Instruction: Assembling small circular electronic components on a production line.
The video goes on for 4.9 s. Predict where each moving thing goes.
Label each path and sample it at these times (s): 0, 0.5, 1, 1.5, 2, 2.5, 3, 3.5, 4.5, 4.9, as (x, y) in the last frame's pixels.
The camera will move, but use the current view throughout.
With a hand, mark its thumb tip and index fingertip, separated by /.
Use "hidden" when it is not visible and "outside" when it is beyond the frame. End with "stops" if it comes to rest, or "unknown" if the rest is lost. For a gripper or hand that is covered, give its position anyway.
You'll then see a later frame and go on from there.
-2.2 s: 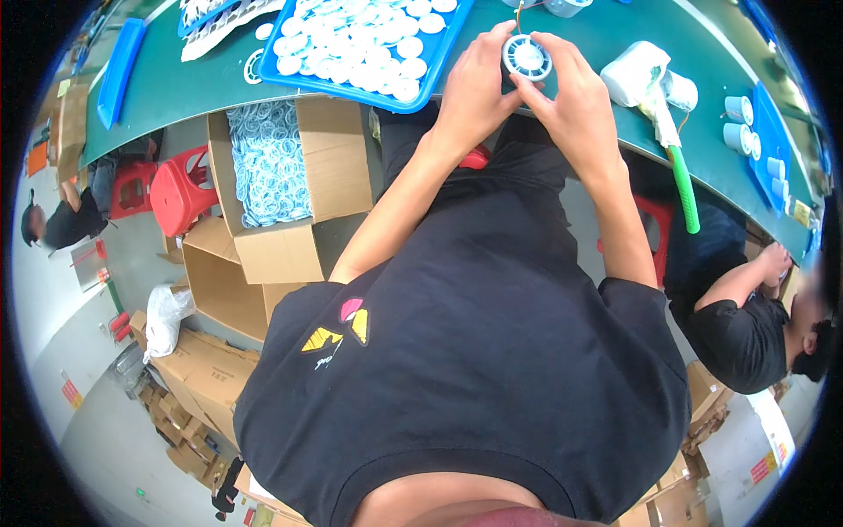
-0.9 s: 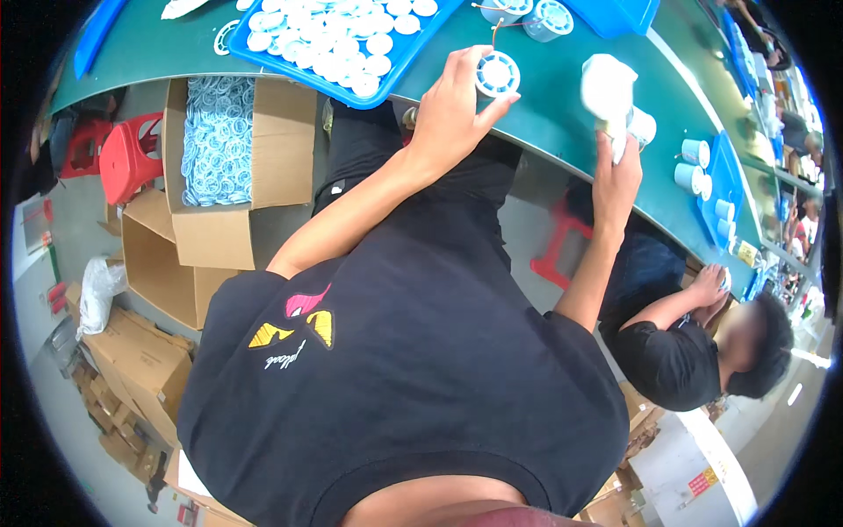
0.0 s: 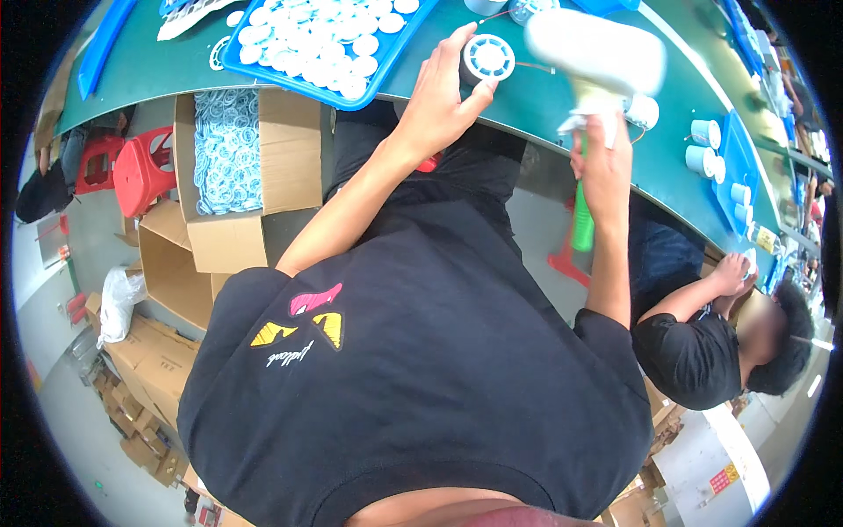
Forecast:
white mallet with green handle: (594, 90) (585, 69) (539, 28) (500, 27) (489, 103) (592, 102) (615, 98) stops
round wired component: (487, 59) (493, 59) (506, 61) (509, 64) (525, 64) (614, 77) (633, 71) stops
round wired component: (486, 4) (486, 4) (486, 4) (486, 4) (486, 4) (486, 4) (491, 3) (475, 34) (468, 58) (480, 77)
left hand: (494, 85)/(467, 24) (501, 80)/(463, 17) (500, 83)/(471, 17) (500, 89)/(458, 19) (448, 176)/(454, 147) (473, 98)/(469, 66) (505, 25)/outside (482, 65)/outside (485, 75)/(463, 10) (491, 101)/(490, 45)
right hand: (587, 109)/(576, 110) (593, 88)/(580, 92) (586, 45)/(583, 56) (546, 62)/(555, 51) (516, 140)/(516, 95) (598, 131)/(609, 102) (597, 129)/(617, 102) (467, 48)/(477, 24) (488, 54)/(488, 50) (500, 36)/(507, 31)

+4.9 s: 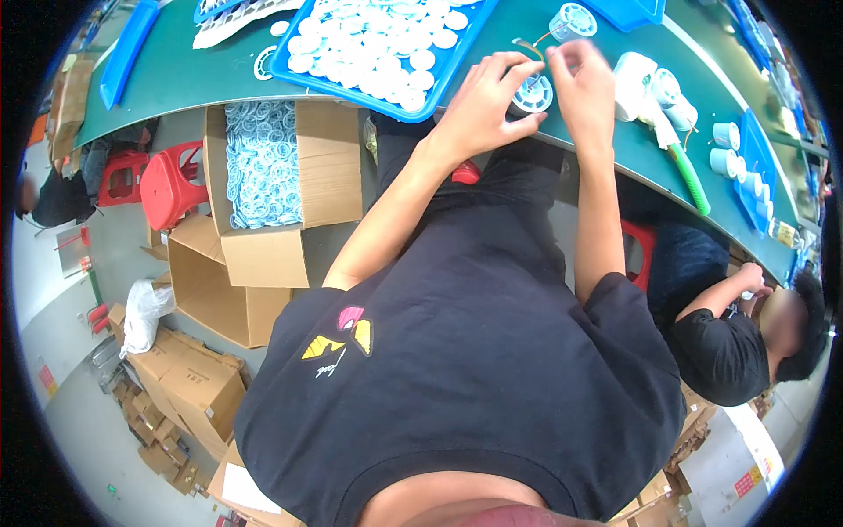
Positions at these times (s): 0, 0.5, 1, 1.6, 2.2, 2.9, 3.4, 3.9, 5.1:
white mallet with green handle: (655, 113) (655, 113) (655, 113) (655, 113) (655, 113) (655, 113) (649, 111) (660, 89) (605, 100)
pale blue slotted ring cover: hidden hidden hidden hidden (526, 0) (532, 87) (524, 86) (532, 86) (534, 80)
left hand: (541, 117)/(539, 63) (537, 113)/(527, 59) (540, 112)/(524, 60) (537, 110)/(525, 57) (540, 114)/(531, 60) (528, 105)/(517, 70) (542, 110)/(520, 61) (547, 112)/(527, 60) (544, 106)/(516, 40)
right hand: (547, 54)/(551, 50) (444, 27)/(440, 19) (531, 75)/(530, 69) (513, 16)/(507, 1) (509, 10)/outside (514, 91)/(549, 68) (635, 117)/(653, 101) (650, 107)/(666, 103) (613, 114)/(605, 118)

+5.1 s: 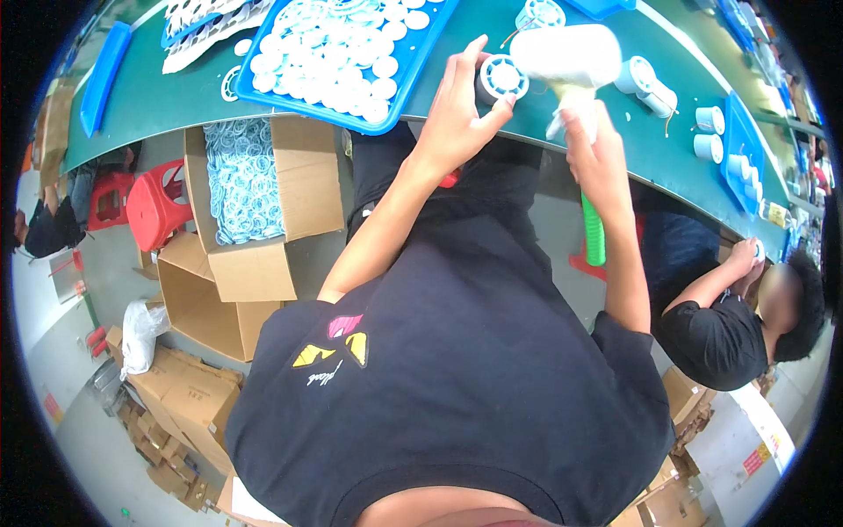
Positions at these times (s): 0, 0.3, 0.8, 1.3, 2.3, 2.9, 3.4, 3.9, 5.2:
white mallet with green handle: (576, 92) (592, 76) (557, 31) (499, 114) (633, 119) stops
round wired component: (502, 79) (501, 75) (507, 79) (633, 80) stops
round wired component: (540, 16) (540, 16) (540, 16) (540, 16) (555, 46) (506, 79) (504, 80) (509, 76) (511, 80)
small white disc: (503, 76) (503, 74) (509, 77) (636, 78) stops
pale blue slotted ring cover: (503, 76) (503, 74) (509, 77) (636, 78) stops
small white disc: hidden hidden hidden hidden hidden hidden (514, 17) (502, 75) (517, 81)
left hand: (513, 103)/(480, 37) (508, 104)/(471, 37) (512, 104)/(463, 35) (455, 164)/(454, 125) (529, 70)/(533, 17) (520, 101)/(502, 38) (522, 104)/(504, 47) (516, 107)/(496, 50) (527, 109)/(507, 56)
right hand: (585, 106)/(578, 111) (592, 96)/(576, 106) (567, 50)/(585, 59) (508, 147)/(522, 114) (549, 78)/(563, 61) (460, 20)/(456, 9) (517, 12)/(511, 10) (503, 49)/(506, 36) (519, 36)/(521, 8)

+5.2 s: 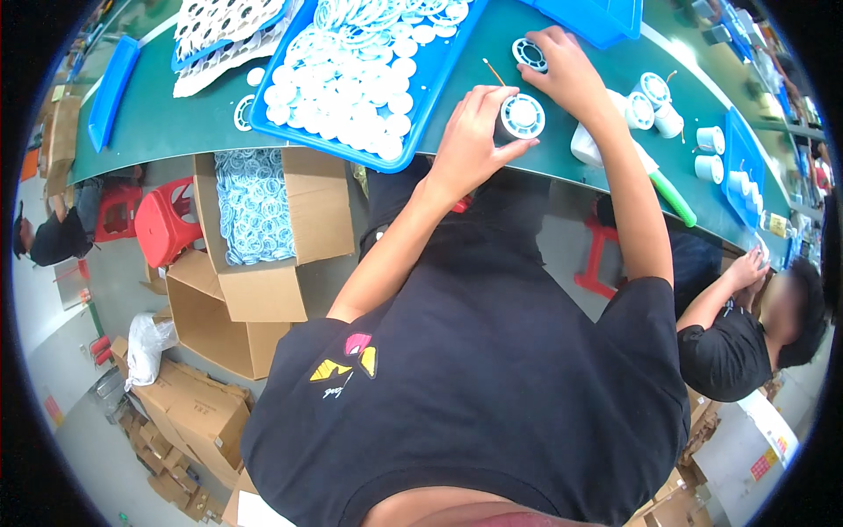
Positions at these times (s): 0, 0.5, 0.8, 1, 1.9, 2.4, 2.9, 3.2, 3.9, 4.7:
white mallet with green handle: (640, 158) (640, 158) (640, 158) (640, 158) (640, 158) (640, 158) (618, 146) (648, 125) (624, 128) (620, 137)
pale blue slotted ring cover: (531, 54) (530, 54) (557, 69) (529, 111) (525, 113) (525, 114) (527, 111) stops
left hand: (533, 143)/(514, 90) (532, 140)/(511, 92) (533, 137)/(507, 95) (526, 133)/(506, 97) (520, 133)/(506, 100) (538, 137)/(513, 92) (534, 139)/(517, 91) (533, 134)/(515, 84) (534, 134)/(518, 87) (538, 128)/(505, 70)
right hand: (524, 66)/(526, 37) (512, 61)/(547, 45) (534, 82)/(563, 56) (514, 124)/(547, 87) (508, 126)/(542, 98) (565, 131)/(579, 102) (612, 156)/(631, 134) (630, 134)/(633, 131) (610, 135)/(601, 139) (611, 129)/(597, 139)

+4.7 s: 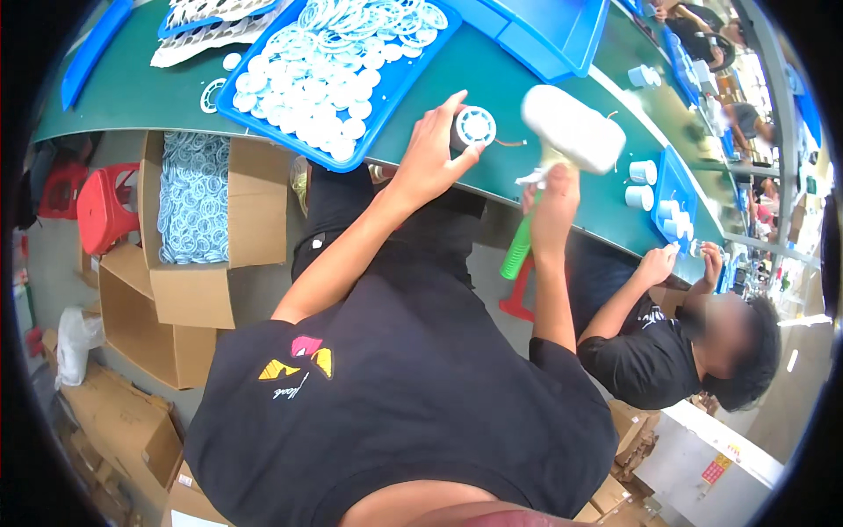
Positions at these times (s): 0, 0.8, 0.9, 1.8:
white mallet with green handle: (558, 158) (531, 100) (542, 85) (551, 147)
round wired component: (473, 128) (476, 129) (473, 128) (545, 122)
small white disc: (476, 125) (478, 128) (475, 126) (547, 121)
pale blue slotted ring cover: (476, 125) (478, 128) (475, 126) (547, 121)
left hand: (482, 148)/(462, 92) (471, 146)/(445, 86) (471, 145)/(446, 84) (451, 140)/(453, 131)
right hand: (550, 153)/(536, 162) (523, 109)/(518, 126) (526, 100)/(520, 117) (526, 154)/(549, 134)

